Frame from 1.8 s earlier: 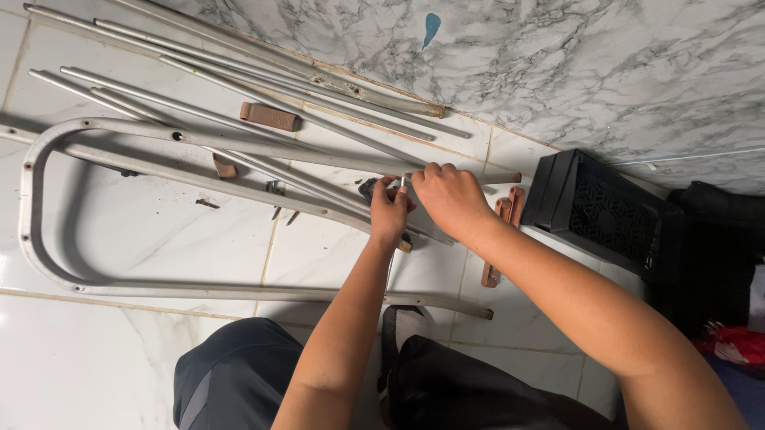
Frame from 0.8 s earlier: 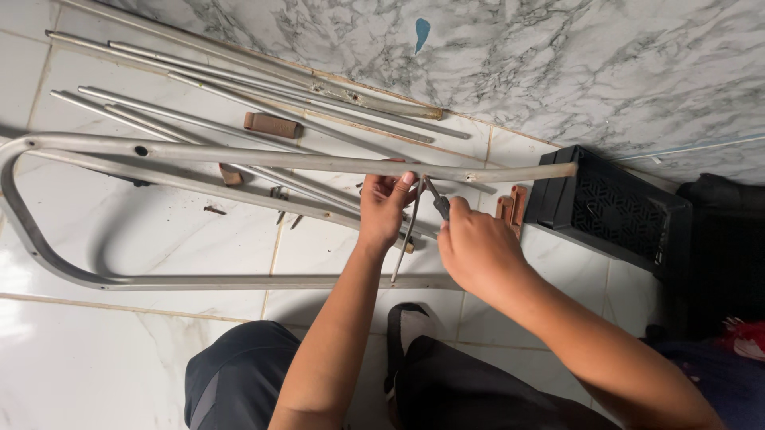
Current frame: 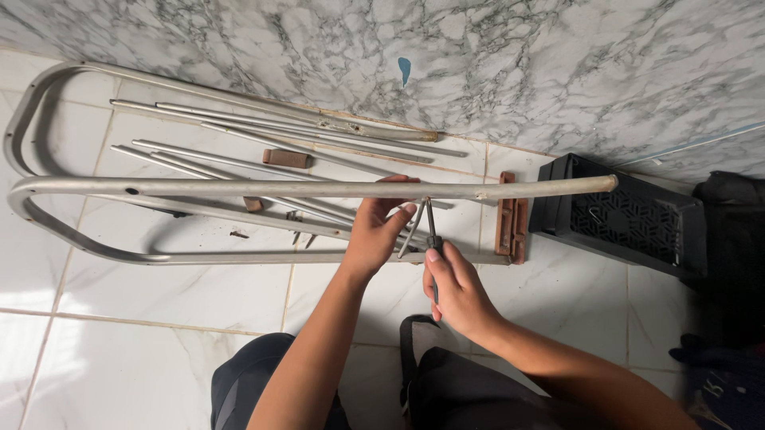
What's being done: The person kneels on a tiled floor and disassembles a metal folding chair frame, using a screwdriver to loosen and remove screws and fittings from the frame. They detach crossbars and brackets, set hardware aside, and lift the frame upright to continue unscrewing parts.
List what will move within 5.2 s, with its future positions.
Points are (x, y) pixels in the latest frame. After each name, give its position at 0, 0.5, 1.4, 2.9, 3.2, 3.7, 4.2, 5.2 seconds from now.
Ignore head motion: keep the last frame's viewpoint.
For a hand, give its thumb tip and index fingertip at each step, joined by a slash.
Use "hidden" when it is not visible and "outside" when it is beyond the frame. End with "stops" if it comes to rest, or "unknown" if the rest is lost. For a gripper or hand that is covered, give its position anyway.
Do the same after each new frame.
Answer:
U-shaped metal frame with crossbar: (281, 189) (278, 194) (232, 182) (231, 178) stops
black-handled screwdriver: (434, 242) (431, 251) (428, 206) (428, 201) stops
left hand: (414, 205)/(407, 179) (386, 203)/(361, 198) (371, 167)/(343, 169) (384, 142)/(372, 156) stops
right hand: (432, 254)/(429, 272) (429, 258)/(425, 276) (418, 217)/(423, 228) (432, 200)/(424, 229) (419, 215)/(435, 219) (433, 205)/(429, 229) (420, 210)/(434, 220) (428, 204)/(418, 229)

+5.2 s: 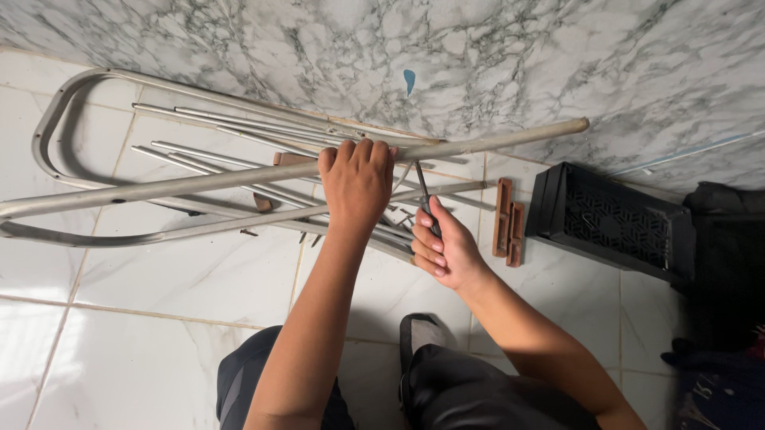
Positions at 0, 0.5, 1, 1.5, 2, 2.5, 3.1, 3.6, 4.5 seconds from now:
right hand: (430, 208)/(421, 231) (423, 211)/(430, 215) (431, 207)/(430, 215) (440, 204)/(422, 223) (425, 208)/(425, 214) (419, 211)/(431, 213) (430, 205)/(421, 224) (420, 201)/(431, 221) (439, 193)/(434, 223)

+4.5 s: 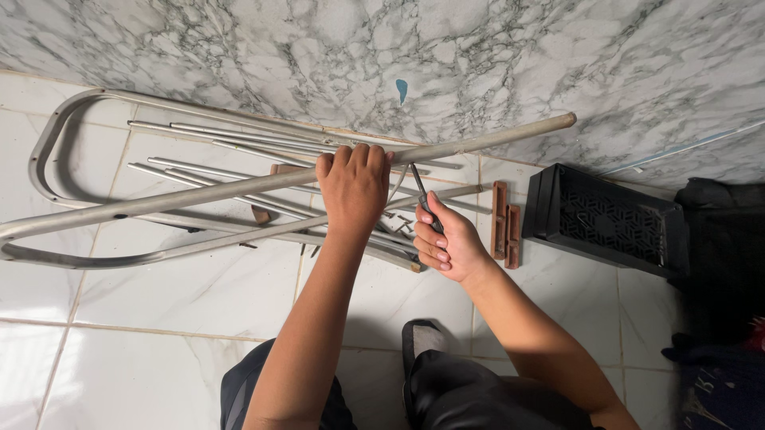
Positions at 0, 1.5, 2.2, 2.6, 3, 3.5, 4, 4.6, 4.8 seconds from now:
black-handled screwdriver: (424, 201) (421, 192) (423, 196) (423, 203) (422, 195) (426, 200) (426, 208) (410, 211) (404, 234)
right hand: (435, 193)/(431, 222) (429, 194)/(419, 222) (415, 197)/(425, 221) (429, 192)/(419, 216) (418, 196)/(421, 221) (418, 198)/(421, 221) (429, 186)/(423, 217) (417, 209)/(411, 235) (397, 245)/(406, 248)

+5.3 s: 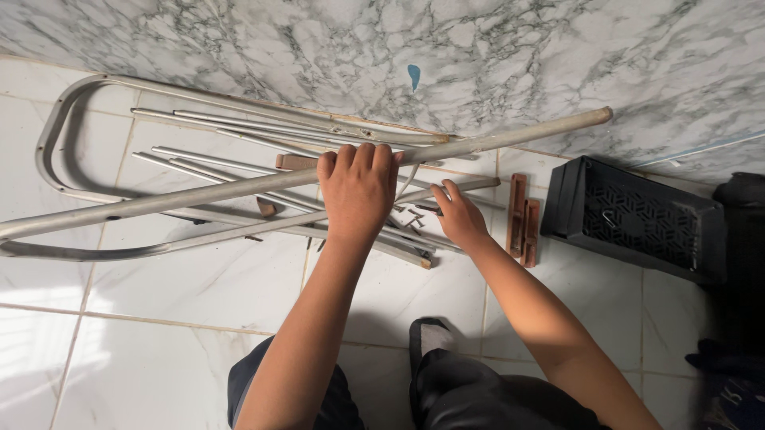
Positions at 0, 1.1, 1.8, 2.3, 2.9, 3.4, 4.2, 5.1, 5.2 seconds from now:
U-shaped metal frame with crossbar: (249, 186) (248, 128) (295, 88) (318, 114) (329, 126) (327, 129) (324, 127) (329, 136) (329, 136)
black-handled screwdriver: (433, 210) (413, 218) (423, 252) (425, 265) (428, 266) (429, 265) (436, 269) (437, 228) (431, 227)
left hand: (398, 153)/(381, 163) (369, 250)/(367, 237) (343, 244)/(345, 232) (341, 255)/(350, 240) (343, 254)/(353, 242) (343, 256)/(352, 242) (371, 219)/(371, 213) (406, 232)/(402, 226) (407, 235)/(403, 228)
right hand: (437, 213)/(434, 187) (425, 223)/(419, 209) (433, 254)/(426, 240) (433, 269)/(427, 254) (432, 269)/(429, 257) (429, 269)/(429, 258) (439, 275)/(437, 259) (424, 226)/(424, 219) (417, 230)/(417, 222)

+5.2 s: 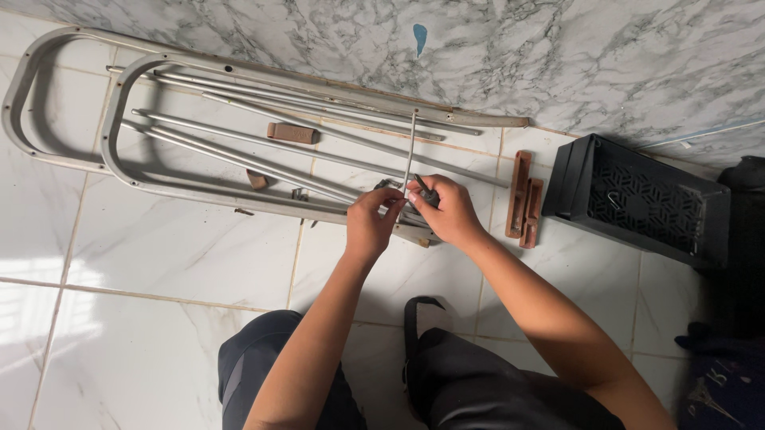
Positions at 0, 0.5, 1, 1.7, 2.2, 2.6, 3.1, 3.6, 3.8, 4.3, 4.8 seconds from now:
black-handled screwdriver: (428, 193) (438, 193) (429, 213) (422, 221) (420, 224) (416, 226) (416, 227) (413, 226) stops
left hand: (402, 202)/(398, 194) (398, 204)/(392, 205) (377, 235)/(377, 237) (392, 243)/(388, 218) (392, 236)/(394, 222) (391, 237)/(394, 220) (372, 235)/(360, 209) stops
right hand: (413, 196)/(413, 187) (416, 202)/(410, 197) (409, 223)/(409, 219) (409, 230)/(410, 224) stops

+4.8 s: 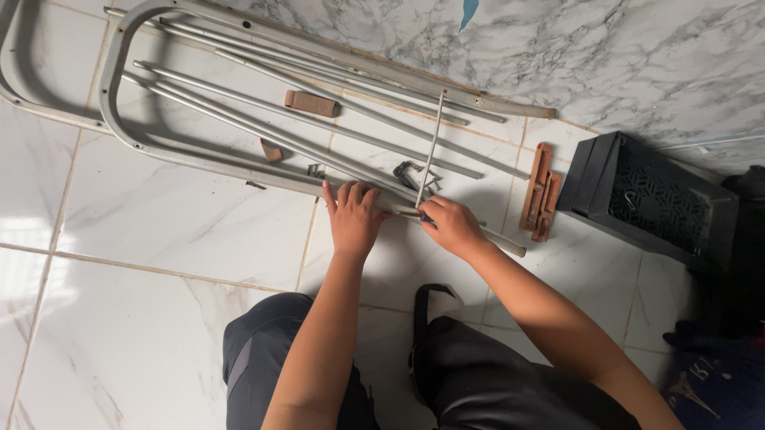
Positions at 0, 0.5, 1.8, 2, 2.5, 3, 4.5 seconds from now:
right hand: (423, 222)/(422, 212) (421, 224)/(421, 214) (445, 225)/(448, 221) (444, 225)/(447, 220) (441, 224)/(440, 222) (440, 225)/(444, 213) (447, 232)/(448, 231)

